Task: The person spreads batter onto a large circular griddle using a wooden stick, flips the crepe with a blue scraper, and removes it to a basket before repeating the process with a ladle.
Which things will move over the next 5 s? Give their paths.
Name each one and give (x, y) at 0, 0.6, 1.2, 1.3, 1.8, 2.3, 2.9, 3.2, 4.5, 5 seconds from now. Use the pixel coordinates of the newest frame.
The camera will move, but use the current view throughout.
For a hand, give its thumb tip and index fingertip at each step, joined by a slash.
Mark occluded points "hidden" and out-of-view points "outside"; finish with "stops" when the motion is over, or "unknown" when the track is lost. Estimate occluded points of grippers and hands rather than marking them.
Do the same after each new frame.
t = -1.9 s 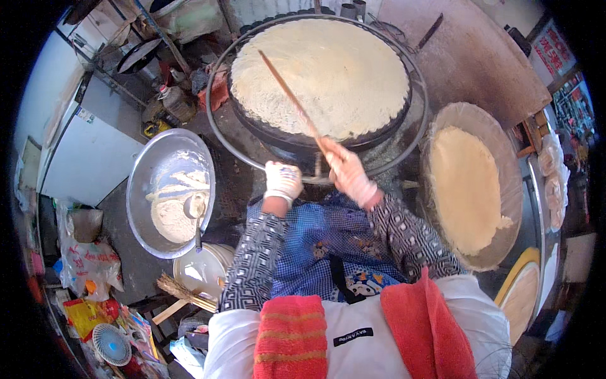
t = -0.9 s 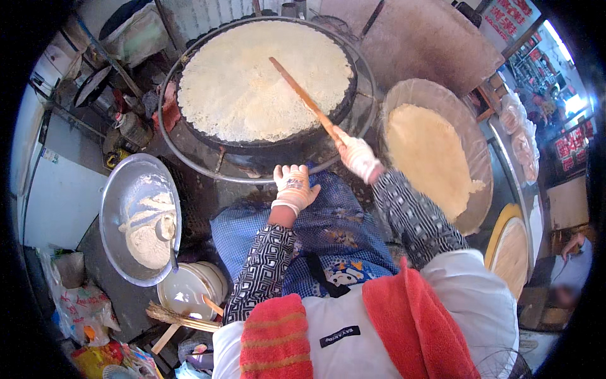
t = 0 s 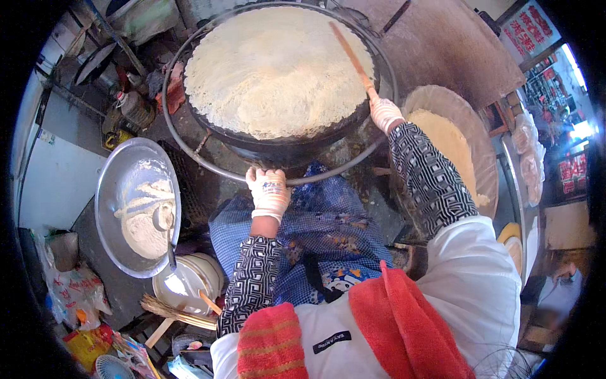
thin wooden spreading stick: (354, 62) (216, 120) (345, 99) (302, 112) (290, 120) (348, 67) (356, 61) (293, 159) (202, 278) (202, 278)
long flat wooden stick: (210, 303) (210, 303) (210, 303) (210, 303) (210, 303) (210, 303) (210, 303) (210, 303) (239, 325) (227, 149)
left hand: (285, 189)/(275, 178) (223, 184)/(212, 161) (255, 180)/(251, 178) (246, 179)/(242, 177) (270, 182)/(268, 156) (262, 191)/(255, 181) (200, 161)/(199, 160) (276, 179)/(274, 180) (342, 225)/(339, 210) (283, 228)/(262, 211)
right hand: (369, 103)/(365, 90) (254, 164)/(246, 147) (358, 148)/(356, 136) (334, 175)/(329, 159) (346, 169)/(332, 146) (371, 107)/(367, 93) (374, 99)/(373, 89) (317, 194)/(303, 166) (363, 295)/(359, 305) (324, 242)/(319, 218)

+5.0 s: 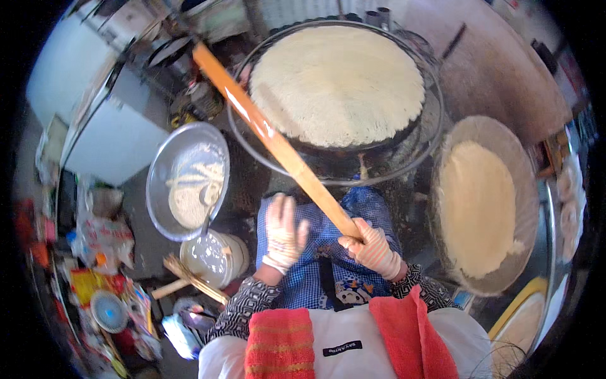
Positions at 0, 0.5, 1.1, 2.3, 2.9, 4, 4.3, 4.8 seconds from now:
long flat wooden stick: (276, 144) (401, 171) (294, 156) (279, 184) (381, 161) (331, 145) (332, 164) (392, 139)
left hand: (307, 222)/(293, 201) (397, 173)/(401, 133) (283, 150)/(273, 118) (272, 175)/(260, 148) (373, 161)/(378, 125) (329, 198)/(320, 193) (352, 242)/(354, 217) (387, 136)/(384, 106)
right hand: (341, 244)/(343, 223) (393, 258)/(405, 239) (329, 211)/(329, 189) (322, 248)/(321, 225) (393, 239)/(391, 222) (352, 207)/(356, 188) (373, 244)/(378, 222) (404, 214)/(401, 204)

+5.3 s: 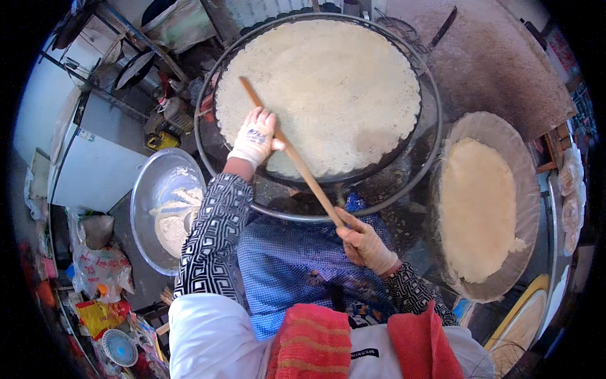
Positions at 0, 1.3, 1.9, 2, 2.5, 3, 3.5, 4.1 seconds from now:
long flat wooden stick: (295, 158) (302, 208) (339, 196) (312, 197) (331, 136) (307, 162) (328, 201) (391, 158)
left hand: (279, 146)/(271, 114) (299, 210)/(276, 158) (330, 191)/(325, 149) (300, 188)/(290, 151) (269, 208)/(257, 191) (363, 269)/(370, 252) (332, 217)/(325, 176) (388, 179)/(388, 126)
right hand: (339, 230)/(335, 211) (351, 291)/(354, 267) (379, 281)/(371, 263) (357, 274)/(353, 254) (383, 201)/(382, 178) (358, 233)/(359, 212) (358, 280)/(362, 257) (385, 255)/(395, 235)

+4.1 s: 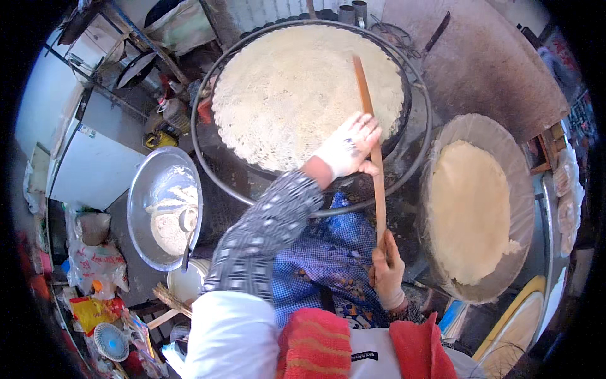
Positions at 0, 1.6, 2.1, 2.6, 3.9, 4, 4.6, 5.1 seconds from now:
long flat wooden stick: (376, 156) (232, 239) (194, 334) hidden hidden hidden hidden (201, 315)
blue scraper: (452, 316) (452, 316) (452, 316) (452, 316) (317, 187) (314, 185) (322, 189) (287, 193)
round rotating griddle with metal ring: (310, 101) (310, 101) (310, 101) (310, 101) (310, 101) (310, 101) (307, 114) (307, 105)
left hand: (373, 177)/(373, 126) (339, 235)/(357, 237) (303, 246)/(288, 229) (253, 226)/(238, 212) (257, 235)/(244, 224) (257, 233)/(241, 219) (233, 195)/(231, 193) (318, 266)/(313, 242)
right hand: (372, 252)/(382, 233) (314, 269)/(298, 251) (216, 354)/(190, 315) (418, 297)/(431, 296) (342, 187)/(336, 178) (343, 187)/(336, 179) (346, 179)/(343, 177) (313, 180)/(310, 177)

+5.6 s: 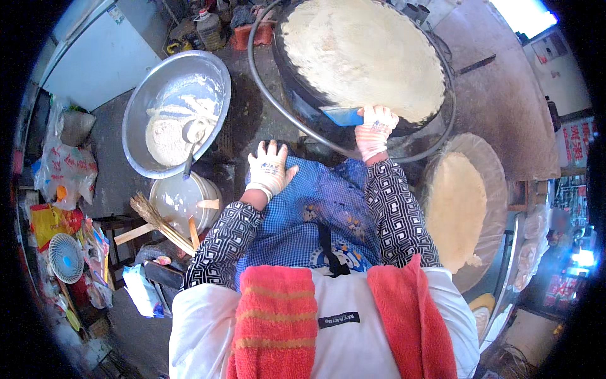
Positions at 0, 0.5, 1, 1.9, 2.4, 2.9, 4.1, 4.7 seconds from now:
blue scraper: (345, 116) (346, 114) (344, 106) (313, 83) (309, 65) (313, 60) (326, 74) (337, 64)
large thin crepe: (363, 57) (360, 67) (358, 62) (358, 47) (366, 47) (368, 45) (369, 44) (392, 59)
round rotating griddle with metal ring: (360, 65) (360, 65) (360, 65) (360, 65) (360, 65) (358, 62) (370, 81) (370, 81)
left hand: (295, 169)/(284, 146) (295, 166)/(283, 146) (288, 159)/(278, 140) (357, 171)/(347, 171) (313, 172)/(313, 148) (260, 96)/(260, 74) (249, 89)/(242, 74) (357, 226)/(362, 207)
right hand: (361, 117)/(360, 113) (363, 114)/(362, 110) (362, 112)/(360, 104) (329, 96)/(327, 88) (322, 77)/(322, 70) (328, 73)/(327, 68) (339, 80)/(339, 76) (346, 73)/(346, 71)

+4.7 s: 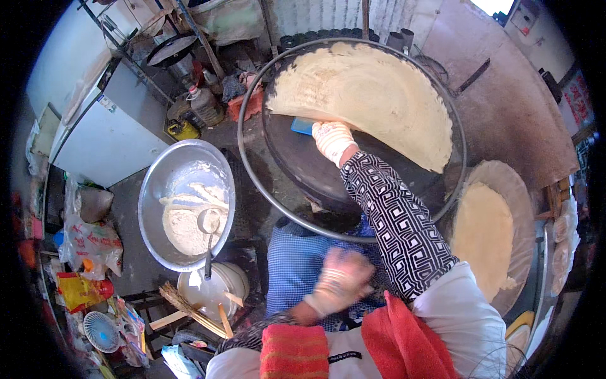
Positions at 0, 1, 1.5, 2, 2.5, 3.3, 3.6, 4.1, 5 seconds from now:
blue scraper: (306, 126) (309, 117) (337, 104) hidden hidden (455, 339) (455, 339) hidden hidden
large thin crepe: (365, 98) (372, 100) (383, 96) (362, 107) (349, 106) (329, 115) (339, 126) (355, 147) (498, 242)
round rotating griddle with metal ring: (355, 121) (355, 121) (355, 121) (355, 121) (355, 121) (355, 121) (355, 121) (355, 121) (394, 132)
left hand: (367, 290)/(370, 270) (315, 275)/(306, 255) (314, 281)/(304, 261) (313, 281)/(303, 262) (294, 267)/(287, 248) (303, 148)/(284, 124) unknown
right hand: (320, 131)/(321, 128) (322, 122)/(327, 121) (350, 111)/(349, 112) (418, 140)/(423, 130) (404, 338)/(410, 329) (439, 334)/(443, 337) (417, 256)/(408, 251) (428, 190)/(421, 188) (468, 243)/(469, 242)

